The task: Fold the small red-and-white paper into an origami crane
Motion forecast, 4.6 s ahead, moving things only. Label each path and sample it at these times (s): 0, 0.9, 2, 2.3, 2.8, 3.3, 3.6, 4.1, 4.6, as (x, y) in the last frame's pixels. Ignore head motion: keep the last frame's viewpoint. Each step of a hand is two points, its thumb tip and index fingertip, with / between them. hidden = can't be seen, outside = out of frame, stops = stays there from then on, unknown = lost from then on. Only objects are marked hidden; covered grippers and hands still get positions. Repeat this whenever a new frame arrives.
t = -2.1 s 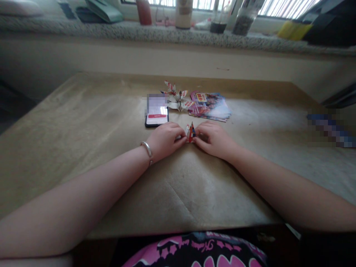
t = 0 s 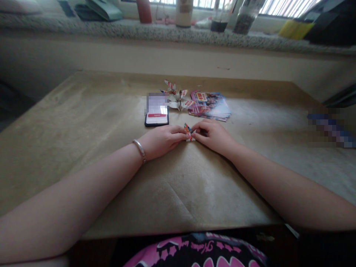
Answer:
left hand: (181, 139)/(190, 140) (181, 139)/(194, 138) (185, 142)/(184, 143) (186, 140)/(184, 142) (185, 139)/(182, 140) (180, 142)/(188, 139) (178, 142)/(188, 141) stops
right hand: (193, 134)/(191, 133) (194, 137)/(194, 132) (191, 143)/(196, 145) (190, 141)/(196, 143) (192, 138)/(196, 141) (191, 138)/(196, 140) (190, 138)/(196, 140) (190, 139)/(196, 136) (192, 140)/(192, 142)

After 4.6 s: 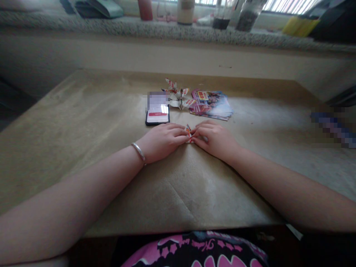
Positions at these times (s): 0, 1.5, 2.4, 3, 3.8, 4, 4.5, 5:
left hand: (185, 142)/(191, 140) (181, 144)/(190, 144) (181, 143)/(189, 144) (184, 144)/(188, 144) (184, 141)/(181, 141) (185, 140)/(181, 142) (185, 138)/(180, 140) (185, 136)/(182, 139)
right hand: (193, 139)/(193, 141) (203, 143)/(194, 145) (200, 143)/(195, 145) (196, 139)/(193, 141) (192, 146)/(194, 143) (193, 144)/(195, 145) (194, 139)/(195, 141) (193, 138)/(192, 137)

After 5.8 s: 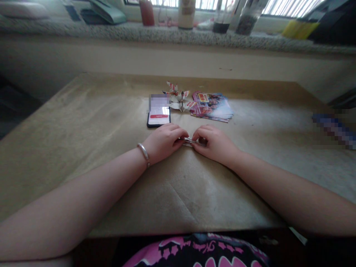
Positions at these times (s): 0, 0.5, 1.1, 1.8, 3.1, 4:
left hand: (184, 140)/(186, 139) (188, 143)/(186, 142) (188, 142)/(185, 143) (182, 141)/(179, 143) (185, 139)/(185, 140) (180, 139)/(184, 141)
right hand: (194, 144)/(194, 143) (194, 144)/(196, 145) (194, 143)/(197, 144) (199, 143)/(200, 145) (196, 138)/(198, 137) (195, 140)/(195, 143)

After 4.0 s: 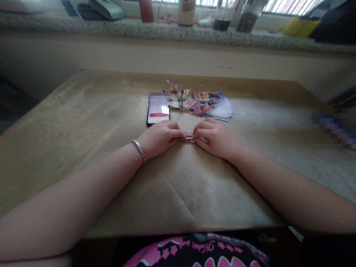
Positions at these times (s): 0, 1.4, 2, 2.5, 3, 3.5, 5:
small red-and-white folded paper: (189, 138) (188, 137) (188, 136) (187, 132) (188, 130) stops
left hand: (179, 137)/(184, 140) (182, 136)/(181, 138) (185, 132)/(181, 135) (187, 134)/(183, 135) (187, 134)/(185, 133) (188, 137)/(186, 139) (189, 137)/(185, 141)
right hand: (195, 139)/(195, 142) (195, 140)/(194, 138) (192, 137)/(193, 140) (192, 136)/(191, 136) (190, 136)/(194, 140) (188, 137)/(194, 141) (192, 135)/(191, 132)

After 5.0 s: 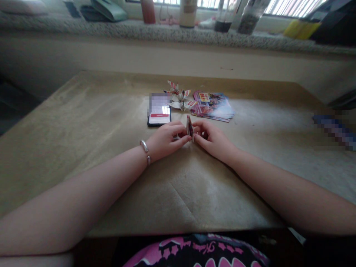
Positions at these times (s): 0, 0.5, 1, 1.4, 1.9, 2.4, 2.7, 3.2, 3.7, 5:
small red-and-white folded paper: (190, 128) (191, 130) (189, 134) (190, 138) (190, 141) (190, 140) (189, 140) (189, 138) (187, 135) (186, 133)
left hand: (190, 138)/(186, 142) (189, 137)/(188, 139) (190, 137)/(190, 135) (190, 139)/(190, 139) (192, 142)/(190, 142) (193, 142)/(190, 142) (193, 141)/(188, 143) (195, 140)/(189, 144) (194, 138)/(189, 140) (193, 134)/(188, 139)
right hand: (193, 136)/(192, 132) (194, 137)/(192, 137) (194, 138)/(193, 136) (195, 137)/(194, 129) (194, 138)/(197, 133) (195, 139)/(197, 138) (197, 138)/(196, 139) (197, 137)/(196, 139) (197, 136)/(196, 138) (195, 139)/(195, 141)

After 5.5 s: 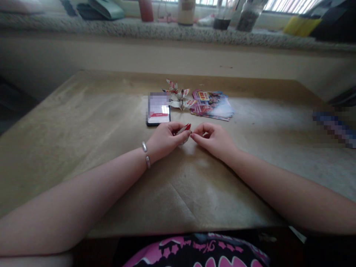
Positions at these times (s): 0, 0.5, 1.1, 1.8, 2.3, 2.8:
small red-and-white folded paper: (185, 131) (186, 131) (187, 130) (190, 124) (193, 126) (193, 125)
left hand: (192, 134)/(189, 137) (193, 133)/(188, 136) (191, 129)/(188, 135) (191, 131)/(187, 130) (192, 131)/(188, 131) (192, 135)/(190, 128)
right hand: (190, 135)/(194, 137) (190, 137)/(193, 138) (186, 139)/(189, 139) (190, 130)/(193, 133) (189, 131)/(191, 128) (192, 131)/(195, 128)

